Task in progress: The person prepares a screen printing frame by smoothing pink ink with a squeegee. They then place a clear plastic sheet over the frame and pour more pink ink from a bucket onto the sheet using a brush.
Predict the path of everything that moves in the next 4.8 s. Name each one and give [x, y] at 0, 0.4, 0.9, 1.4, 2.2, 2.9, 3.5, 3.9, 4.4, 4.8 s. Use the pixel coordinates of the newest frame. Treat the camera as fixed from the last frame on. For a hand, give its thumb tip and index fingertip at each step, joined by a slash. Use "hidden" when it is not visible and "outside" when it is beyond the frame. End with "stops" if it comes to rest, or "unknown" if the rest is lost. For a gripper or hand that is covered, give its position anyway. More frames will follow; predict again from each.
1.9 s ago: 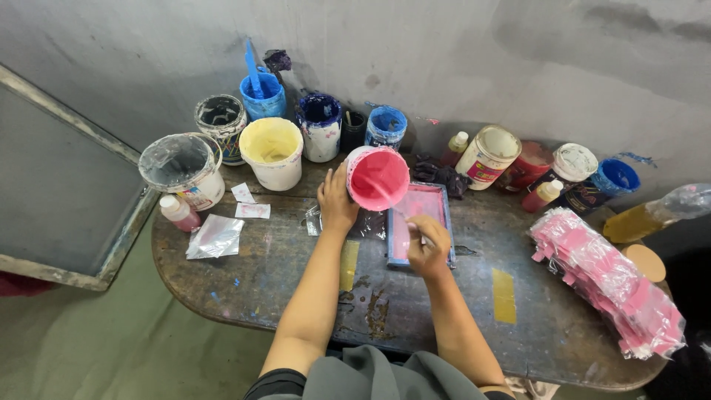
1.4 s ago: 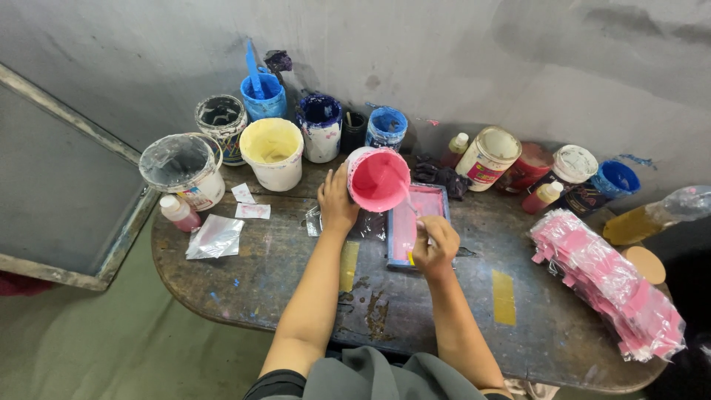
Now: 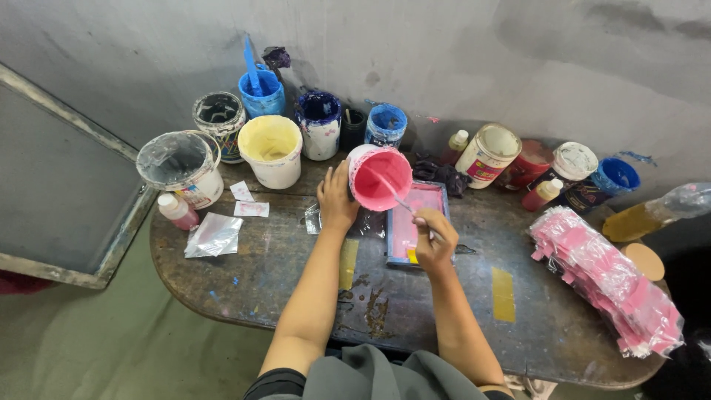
long ink-coated stirring stick: [404, 204] [410, 204] [412, 210] [416, 204] [419, 207] [434, 201] [460, 198] [479, 203] [513, 216] [514, 221]
right hand: [419, 216]/[412, 218] [427, 213]/[418, 218] [434, 213]/[423, 222] [439, 210]/[427, 218] [445, 206]/[433, 218] [478, 200]/[458, 206] [523, 204]/[502, 208] [545, 211]/[525, 215] [576, 231]/[559, 234] [579, 230]/[558, 234]

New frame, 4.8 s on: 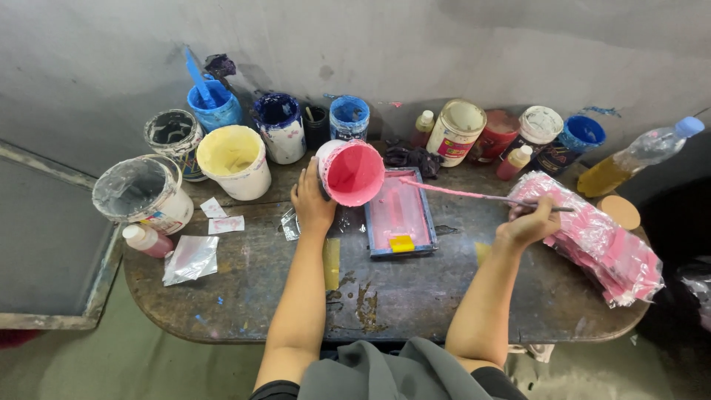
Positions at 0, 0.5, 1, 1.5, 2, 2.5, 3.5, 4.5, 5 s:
long ink-coated stirring stick: [485, 197] [473, 197] [472, 196] [476, 196] [472, 198] [472, 198] [475, 194] [470, 197] [434, 181]
right hand: [548, 196]/[528, 203] [525, 184]/[505, 194] [526, 185]/[503, 194] [528, 185]/[506, 195] [524, 184]/[502, 195] [524, 183]/[503, 195] [539, 191]/[517, 198] [529, 191]/[515, 198] [486, 174]/[472, 185]

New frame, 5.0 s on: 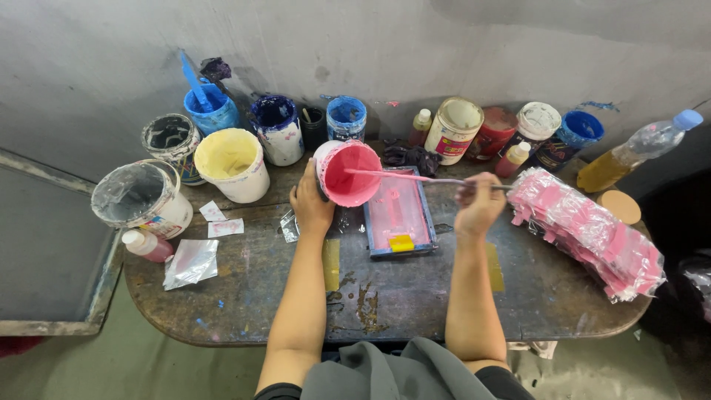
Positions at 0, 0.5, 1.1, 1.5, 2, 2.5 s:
white bucket of pink ink: [348, 173] [336, 171] [316, 158] stops
long ink-coated stirring stick: [429, 179] [366, 197] [330, 177] [314, 166] stops
left hand: [340, 190]/[312, 161] [339, 193]/[305, 162] [333, 189]/[293, 170] [326, 191]/[293, 175] [318, 192]/[292, 179] [306, 194]/[297, 186]
right hand: [483, 171]/[470, 182] [389, 200]/[381, 203] [368, 207]/[363, 187] [381, 198]/[373, 186] [348, 223]/[337, 216] [389, 173]/[378, 165]

